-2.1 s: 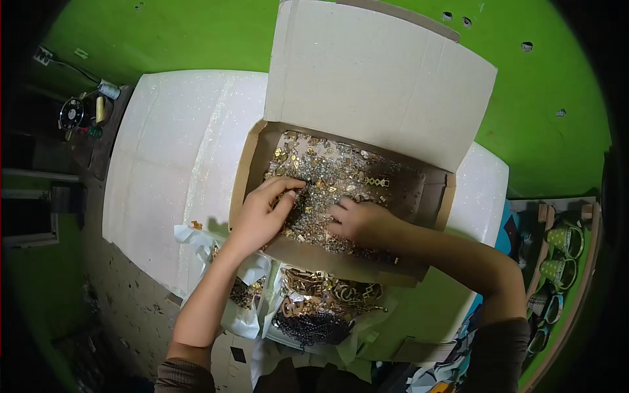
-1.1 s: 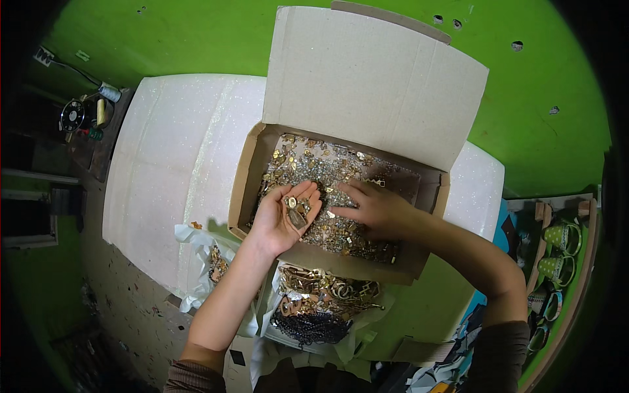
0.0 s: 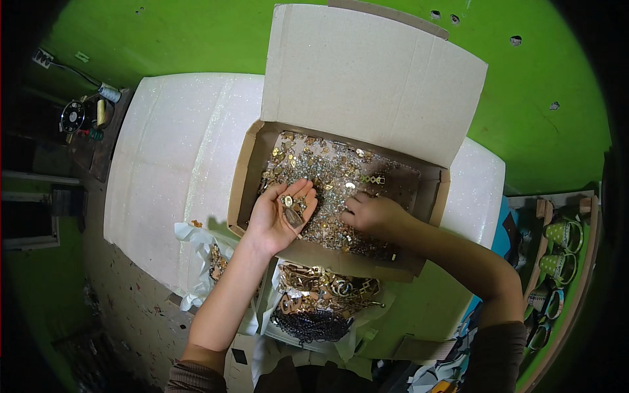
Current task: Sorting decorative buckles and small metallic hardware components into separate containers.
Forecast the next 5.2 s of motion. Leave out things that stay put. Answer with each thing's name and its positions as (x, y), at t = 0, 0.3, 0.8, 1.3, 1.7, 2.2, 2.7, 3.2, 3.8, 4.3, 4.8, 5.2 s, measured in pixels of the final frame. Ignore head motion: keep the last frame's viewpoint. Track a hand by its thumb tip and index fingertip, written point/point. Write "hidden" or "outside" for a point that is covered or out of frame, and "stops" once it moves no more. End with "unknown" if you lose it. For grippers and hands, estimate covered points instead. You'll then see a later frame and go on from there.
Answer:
handful of small gold and silver hardware: (294, 206) (301, 208) (307, 207) (299, 205) (298, 206) (305, 207) (318, 225) (293, 243) (217, 289) (216, 292) (193, 275) (203, 281)
oblong metal ornament: (293, 218) (300, 219) (307, 219) (299, 216) (298, 217) (305, 219) (331, 236) (301, 254) (218, 301) (222, 313) (274, 309) hidden
left hand: (285, 184)/(303, 180) (291, 188)/(312, 182) (299, 185)/(317, 181) (290, 184)/(308, 181) (290, 185)/(307, 182) (297, 186)/(312, 182) (314, 192)/(339, 194) (286, 216)/(299, 210) (210, 269)/(219, 264) (208, 275)/(217, 270) (184, 260)/(190, 253) (193, 264)/(203, 253)
right hand: (358, 222)/(354, 219) (357, 209)/(349, 201) (347, 188)/(341, 183) (346, 249)/(341, 246) (351, 247)/(351, 243) (356, 230)/(352, 223) (334, 221)/(315, 210) (351, 252)/(345, 232) (223, 312)/(226, 306) (228, 321)/(231, 315) (282, 317)/(282, 313) (240, 309)/(242, 295)

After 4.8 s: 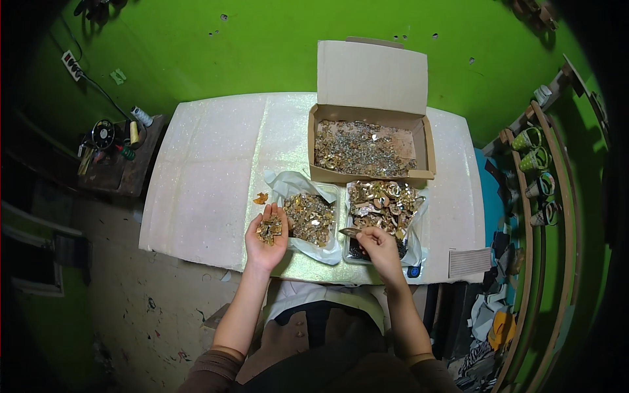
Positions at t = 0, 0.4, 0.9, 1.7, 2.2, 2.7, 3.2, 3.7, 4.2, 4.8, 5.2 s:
handful of small gold and silver hardware: (269, 229) (283, 227) (296, 228) (287, 225) (294, 226) (290, 224) (287, 219) (295, 218) (286, 214) (293, 213) (297, 213)
left hand: (261, 215)/(267, 206) (274, 212)/(284, 198) (292, 209)/(309, 199) (280, 209)/(293, 194) (290, 209)/(306, 194) (283, 209)/(297, 194) (278, 203)/(292, 190) (286, 202)/(302, 189) (278, 201)/(289, 186) (282, 201)/(295, 186) (286, 201)/(298, 186)
right hand: (358, 235)/(356, 235) (326, 231)/(324, 222) (303, 219)/(302, 211) (322, 209)/(320, 206) (305, 224)/(307, 218) (320, 215)/(316, 216) (315, 221)/(314, 210) (305, 226)/(310, 222) (324, 227)/(328, 224) (299, 229)/(303, 227) (312, 223)/(312, 221)

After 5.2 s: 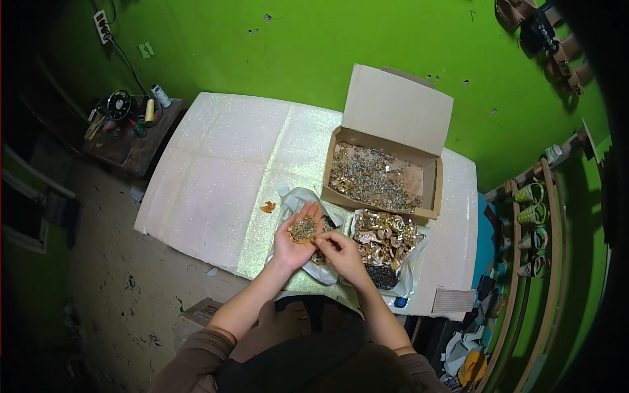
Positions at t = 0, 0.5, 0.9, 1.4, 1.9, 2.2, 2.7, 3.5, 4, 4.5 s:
left hand: (295, 215)/(308, 203) (288, 217)/(303, 204) (293, 217)/(309, 205) (291, 219)/(308, 208) (287, 217)/(303, 207) (284, 214)/(300, 202) (294, 216)/(312, 209) (297, 217)/(317, 213) (289, 215)/(306, 207) unknown
right hand: (317, 242)/(317, 239) (316, 235)/(319, 224) (313, 235)/(317, 230) (320, 227)/(320, 218) (325, 226)/(324, 222) (324, 225)/(325, 217) (322, 228)/(319, 218) (315, 233)/(314, 223) (323, 232)/(325, 227) (308, 237)/(311, 235)

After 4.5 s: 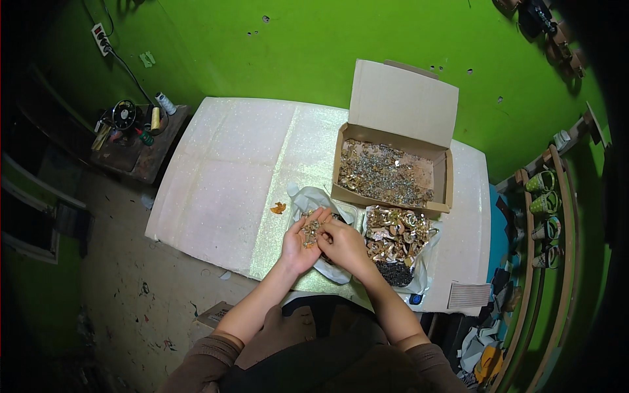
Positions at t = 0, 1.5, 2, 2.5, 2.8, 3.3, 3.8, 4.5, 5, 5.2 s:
right hand: (319, 237)/(322, 235) (317, 238)/(320, 231) (332, 236)/(335, 229) (311, 229)/(311, 219) (308, 231)/(312, 222) (310, 236)/(311, 224) (338, 223)/(337, 213) (336, 225)/(335, 219) (320, 231)/(326, 227) (330, 227)/(331, 225)

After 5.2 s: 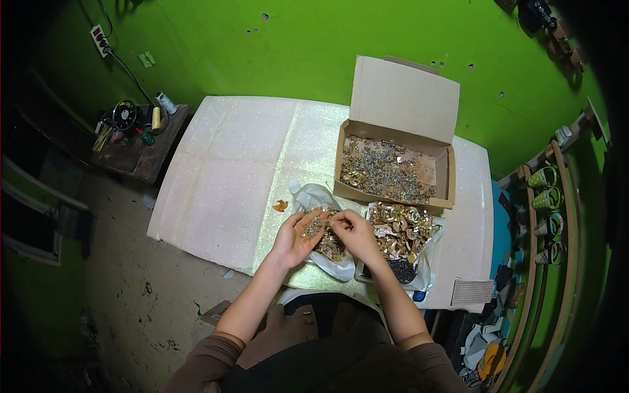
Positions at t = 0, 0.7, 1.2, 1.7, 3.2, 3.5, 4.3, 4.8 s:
left hand: (301, 212)/(321, 211) (294, 200)/(313, 194) (297, 207)/(308, 199) (280, 210)/(308, 207) (356, 143)/(361, 144) (352, 146)/(358, 148) (348, 146)/(355, 150) (344, 148)/(352, 152)
right hand: (332, 224)/(333, 222) (343, 222)/(344, 205) (333, 237)/(337, 209) (355, 238)/(340, 224) (364, 206)/(346, 197) (369, 209)/(353, 201) (373, 207)/(358, 196) (375, 200)/(365, 199)

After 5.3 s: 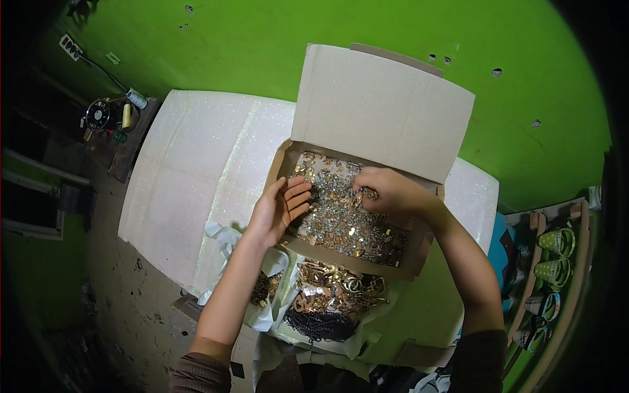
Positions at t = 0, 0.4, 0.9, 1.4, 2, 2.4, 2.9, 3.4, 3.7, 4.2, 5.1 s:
clump of gold buckles and charms: (365, 196) (329, 215) (306, 211) (311, 209) (311, 206) hidden hidden hidden hidden hidden hidden
tiny gold stud: hidden hidden hidden hidden hidden hidden hidden hidden (344, 204) (323, 221) (318, 216)
left hand: (284, 178)/(303, 178) (316, 191)/(337, 187) (300, 193)/(313, 185) (299, 196)/(311, 193) (303, 194)/(311, 185) (304, 195)/(313, 188) (305, 195)/(316, 190) (306, 196)/(316, 191) (310, 196)/(322, 191) (312, 200)/(330, 195) (300, 195)/(323, 189)
right hand: (365, 201)/(357, 191) (343, 219)/(326, 208) (381, 196)/(371, 186) (379, 221)/(374, 210) (350, 233)/(338, 208) (352, 232)/(342, 214) (352, 226)/(342, 214) (352, 223)/(347, 213) (350, 210)/(343, 207) (357, 203)/(349, 194) (370, 241)/(371, 212)

